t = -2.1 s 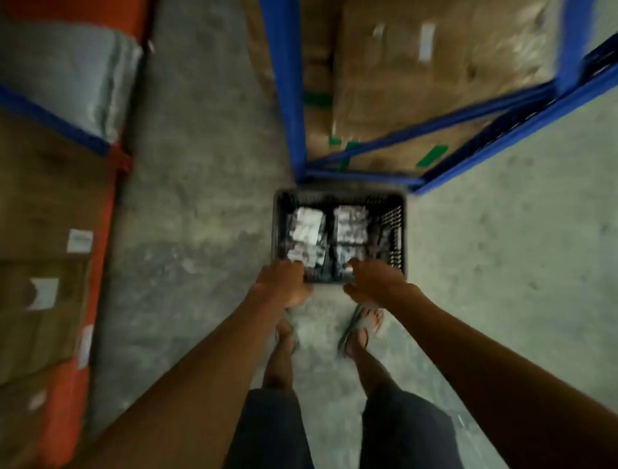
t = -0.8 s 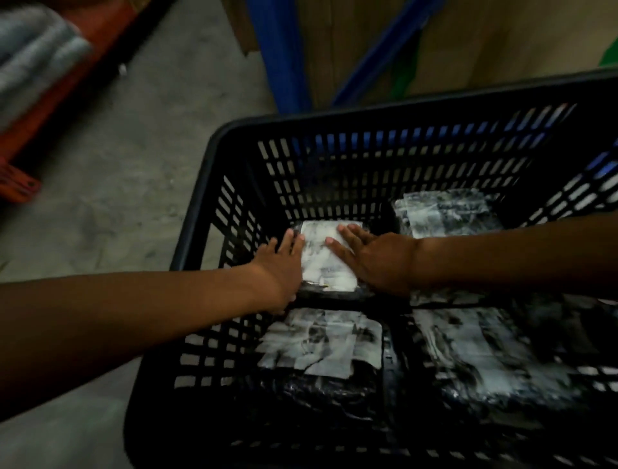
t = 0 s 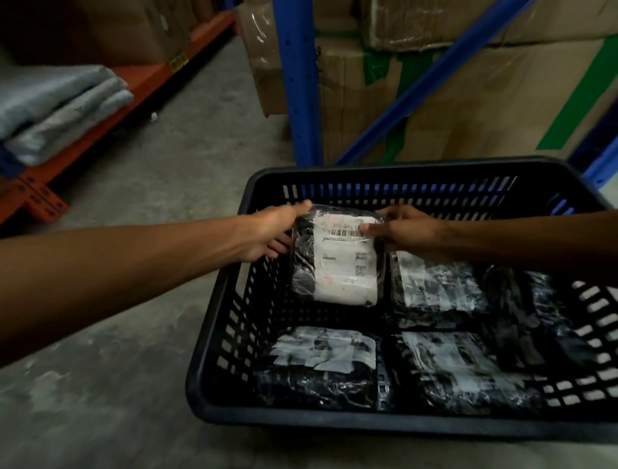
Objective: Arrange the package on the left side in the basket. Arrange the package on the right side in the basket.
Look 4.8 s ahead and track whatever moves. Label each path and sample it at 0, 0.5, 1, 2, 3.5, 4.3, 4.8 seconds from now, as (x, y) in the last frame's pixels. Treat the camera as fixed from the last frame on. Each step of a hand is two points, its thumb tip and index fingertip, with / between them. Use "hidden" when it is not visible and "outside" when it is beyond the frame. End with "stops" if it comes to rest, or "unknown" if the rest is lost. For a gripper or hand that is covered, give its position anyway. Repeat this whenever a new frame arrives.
black wrapped package with white label: (338, 256) (325, 289) (326, 294) (313, 283) hidden hidden hidden
black wrapped package with white label: (319, 366) (319, 366) (319, 366) (370, 327) (321, 312) stops
black wrapped package with white label: (436, 285) (436, 285) (436, 285) (436, 285) (428, 270) (398, 277) (321, 255)
right hand: (359, 232)/(365, 223) (335, 256)/(343, 259) (334, 269)/(340, 256) (410, 304)/(385, 275) (465, 314)/(449, 253) (415, 261)/(410, 252) (330, 254)/(337, 235)

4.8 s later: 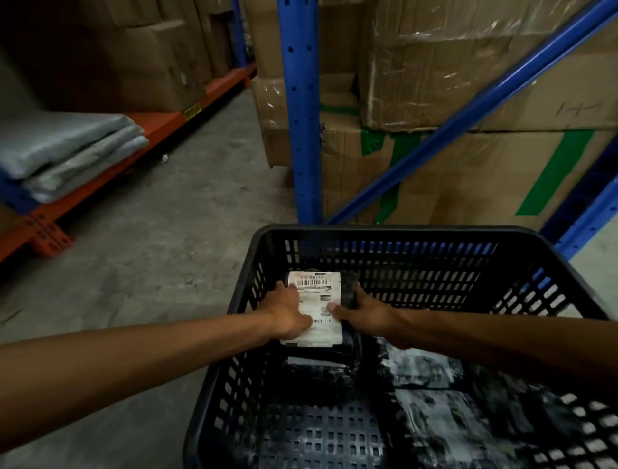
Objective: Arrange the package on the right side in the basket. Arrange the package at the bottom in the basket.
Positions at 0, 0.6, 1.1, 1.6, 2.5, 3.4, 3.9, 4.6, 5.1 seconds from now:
black wrapped package with white label: (420, 364) (416, 345) (413, 335) (443, 288) (315, 301) (414, 312) (400, 343) (409, 346) (409, 346)
black wrapped package with white label: (449, 425) (449, 425) (449, 425) (449, 425) (449, 425) (449, 425) (449, 425) (444, 432) (454, 437)
left hand: (309, 318)/(295, 292) (391, 363)/(394, 321) (380, 359)/(385, 318) (395, 239)/(405, 268) (284, 301)/(288, 290) (395, 300)/(384, 292) unknown
right hand: (327, 308)/(333, 288) (453, 356)/(434, 325) (439, 353)/(426, 319) (484, 256)/(454, 265) (330, 303)/(327, 282) (430, 312)/(431, 304) (424, 345)/(428, 330) outside/(473, 445) (487, 435)/(458, 416)

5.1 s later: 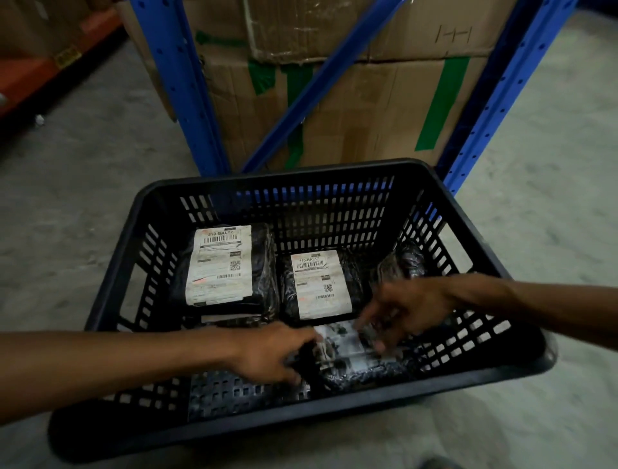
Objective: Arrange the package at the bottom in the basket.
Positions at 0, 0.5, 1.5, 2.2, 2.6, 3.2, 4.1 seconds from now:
black wrapped package with white label: (352, 353) (354, 351) (341, 272) (323, 263) (329, 267) stops
black wrapped package with white label: (400, 271) (400, 271) (400, 271) (400, 271) (410, 293) (412, 293) (317, 236)
left hand: (303, 377)/(323, 341) (325, 380)/(341, 339) (321, 247)/(297, 258) (323, 270)/(290, 237) unknown
right hand: (377, 345)/(357, 335) (383, 355)/(363, 346) (338, 235)/(355, 236) (339, 248)/(340, 247) (428, 308)/(398, 290) (417, 328)/(409, 297) (323, 219)/(328, 230)

